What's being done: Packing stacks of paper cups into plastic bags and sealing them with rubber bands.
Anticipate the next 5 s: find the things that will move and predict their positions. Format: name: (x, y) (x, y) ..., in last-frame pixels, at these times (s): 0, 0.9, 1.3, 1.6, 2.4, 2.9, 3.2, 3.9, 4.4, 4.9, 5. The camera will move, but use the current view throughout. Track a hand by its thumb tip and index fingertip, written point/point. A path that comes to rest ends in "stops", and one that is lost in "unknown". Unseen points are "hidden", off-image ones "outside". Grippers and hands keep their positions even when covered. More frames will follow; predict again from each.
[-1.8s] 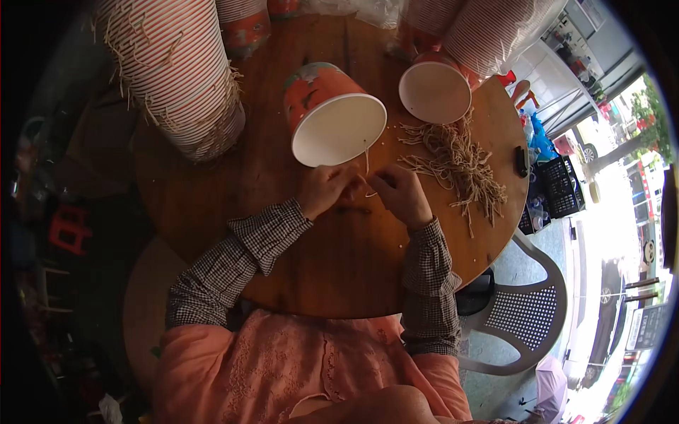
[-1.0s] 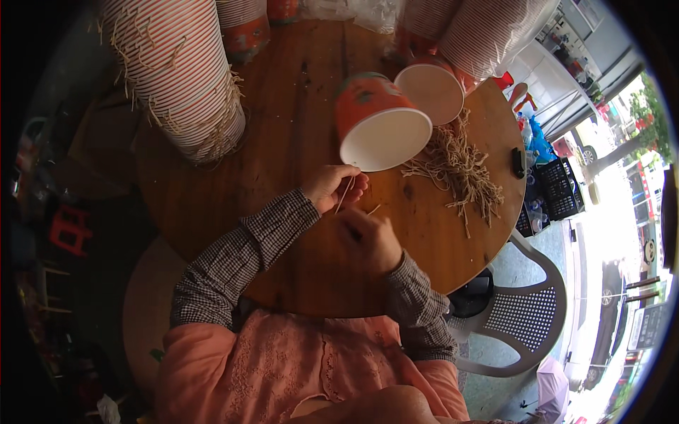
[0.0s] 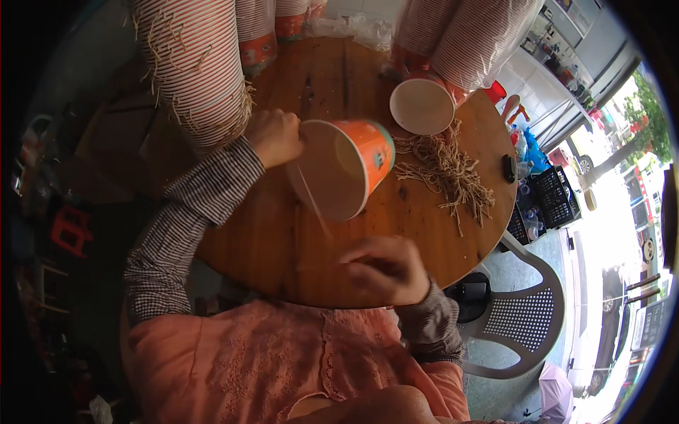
orange paper bucket: (342, 167) (367, 144) (369, 144) (366, 145) (365, 148) (369, 122) (369, 119) (337, 158) stops
piece of tan twine: (313, 201) (411, 174) (397, 190) (379, 202) (373, 201) (402, 161) (431, 152) (383, 154) (385, 156) (395, 154) (395, 162)
left hand: (301, 134)/(292, 134) (389, 206)/(389, 189) (375, 198)/(374, 194) (375, 207)/(371, 202) (361, 213)/(359, 209) (358, 176)/(363, 156) (353, 130)/(363, 108) (345, 196)/(358, 177) (349, 198)/(362, 181) (351, 200)/(350, 193) (350, 201)/(346, 194)
right hand: (354, 268)/(340, 258) (414, 182)/(416, 151) (422, 193)/(419, 181) (381, 215)/(383, 201) (369, 221)/(373, 218) (415, 181)/(415, 182) (454, 171)/(451, 170) (365, 205)/(366, 201) (362, 205)/(365, 202) (393, 193)/(395, 189) (398, 180)/(402, 177)

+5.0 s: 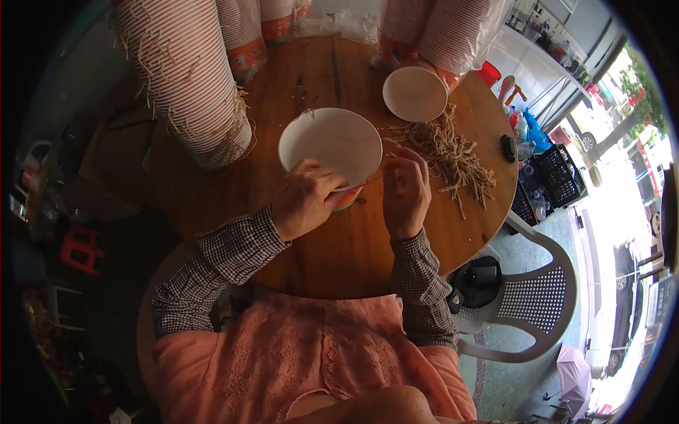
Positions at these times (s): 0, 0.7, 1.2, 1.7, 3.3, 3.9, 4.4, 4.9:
orange paper bucket: (331, 152) (335, 142) (320, 123) (345, 117) (341, 111) (349, 112) (354, 115) (355, 115)
piece of tan twine: (386, 148) (347, 163) (334, 134) (352, 102) (355, 106) (363, 87) (346, 112) (352, 111)
left hand: (345, 191)/(341, 185) (341, 153)/(341, 156) (334, 140)/(334, 122) (341, 102)/(344, 102) (345, 109)/(347, 110) (355, 109)/(360, 102) (345, 101)/(346, 92) (347, 104)/(348, 101)
right hand: (391, 166)/(395, 163) (353, 169)/(353, 159) (339, 134)/(336, 127) (372, 115)/(369, 101) (373, 99)/(375, 100) (362, 99)/(362, 98) (355, 109)/(354, 111) (359, 109)/(360, 108)

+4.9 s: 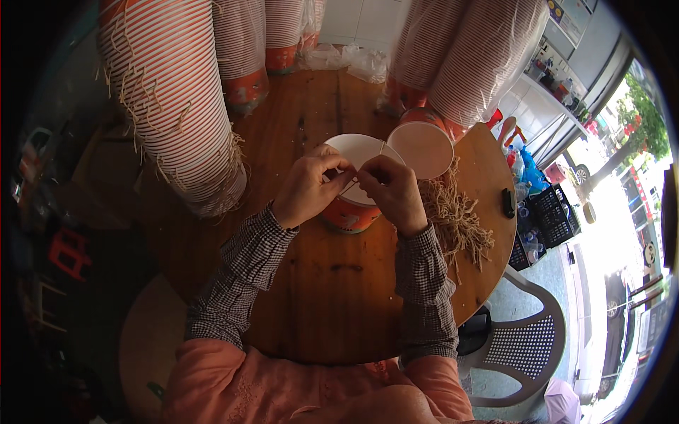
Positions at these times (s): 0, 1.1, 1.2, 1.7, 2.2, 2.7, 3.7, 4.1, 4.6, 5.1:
orange paper bucket: (358, 183) (354, 185) (356, 183) (356, 183) (359, 185) (361, 177) (367, 194) (318, 167) (320, 140) (336, 155)
piece of tan twine: (354, 178) (350, 178) (350, 177) (351, 177) (363, 185) (381, 181) (379, 146) (353, 103) (351, 66) (346, 180)
left hand: (351, 171)/(351, 167) (345, 175)/(349, 171) (344, 174)/(344, 170) (335, 176)/(335, 170) (356, 189)/(356, 186) (348, 196)/(345, 194) (371, 145)/(371, 148) (340, 84)/(341, 95) (337, 61)/(345, 70) (331, 206)/(340, 195)
right hand: (362, 176)/(363, 174) (363, 175)/(364, 171) (365, 176)/(366, 173) (372, 175)/(374, 174) (376, 185)/(375, 175) (419, 165)/(420, 161) (409, 157)/(408, 148) (365, 196)/(369, 157) (354, 182)/(356, 165) (348, 185)/(349, 182)

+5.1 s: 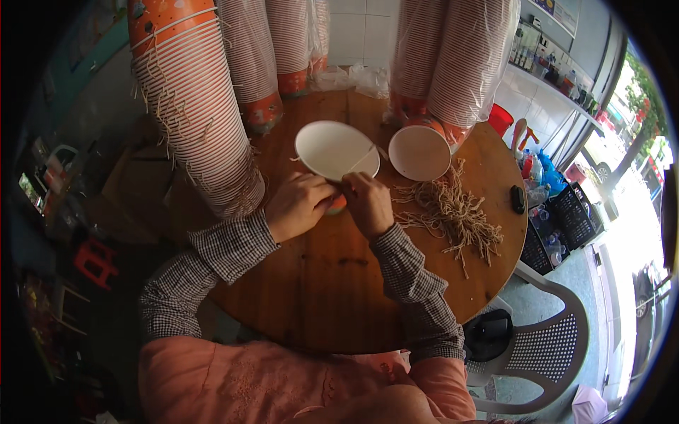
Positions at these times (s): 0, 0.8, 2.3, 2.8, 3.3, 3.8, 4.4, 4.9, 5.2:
orange paper bucket: (337, 159) (366, 174) (169, 15) (172, 13) hidden hidden hidden hidden hidden
orange paper bucket: (420, 149) (420, 149) (420, 149) (420, 149) (420, 149) (417, 151) (342, 155) (340, 163) (346, 165)
piece of tan twine: (345, 178) (396, 175) hidden hidden hidden hidden hidden hidden hidden
right hand: (347, 184)/(349, 181) (387, 195)/(389, 184) (373, 207)/(371, 202) (372, 215)/(372, 210) (419, 183)/(420, 181) (441, 164)/(446, 162) (405, 175)/(404, 172) (397, 191)/(398, 189) (399, 196)/(400, 193)

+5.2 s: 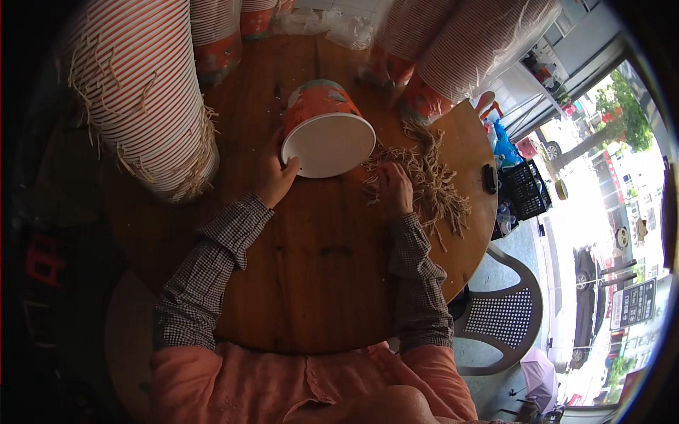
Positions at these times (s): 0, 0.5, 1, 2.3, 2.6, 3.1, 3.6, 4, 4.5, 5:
orange paper bucket: (327, 130) (411, 112) (411, 112) (411, 112) (411, 112) (411, 112) (415, 115) (345, 115) (316, 160) (312, 162)
piece of tan twine: hidden (372, 179) (359, 180) (363, 188) (360, 189) (347, 192) (413, 173) (397, 171) (338, 206) (334, 203)
left hand: (297, 155)/(289, 128) (328, 194)/(335, 205) (340, 184)/(344, 192) (345, 191)/(337, 200) (339, 186)/(329, 195) (341, 189)/(339, 189) (406, 161)/(420, 151) (365, 154)/(368, 144) (321, 214)/(318, 207) (324, 217)/(320, 212)
right hand: (382, 169)/(383, 165) (362, 197)/(363, 192) (386, 194)/(385, 189) (353, 199)/(351, 196) (347, 204)/(346, 200) (355, 195)/(355, 192) (420, 173)/(419, 172) (407, 175)/(405, 172) (344, 210)/(340, 205) (341, 208)/(339, 205)

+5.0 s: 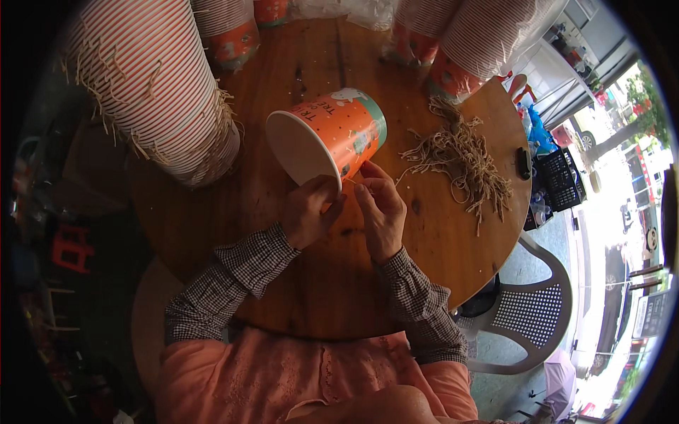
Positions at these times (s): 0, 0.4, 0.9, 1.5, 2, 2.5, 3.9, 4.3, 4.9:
orange paper bucket: (326, 138) (323, 139) (317, 140) (297, 135) (317, 129) (310, 134) (328, 135) (327, 129) (330, 125)
piece of tan twine: (353, 181) (358, 183) (355, 186) (386, 182) (360, 192) (351, 187) (352, 182) (358, 182) (351, 172)
left hand: (344, 197)/(340, 192) (348, 199)/(348, 186) (343, 188)/(348, 180) (347, 181)/(350, 173) (349, 192)/(353, 186) (340, 182)/(343, 180) stops
right hand: (360, 187)/(358, 184) (359, 186)/(361, 182) (356, 190)/(361, 180) (348, 201)/(345, 180) (368, 187)/(369, 176) (360, 196)/(362, 189) (360, 193)/(362, 179) (366, 192)/(367, 187) (381, 187)/(386, 181)

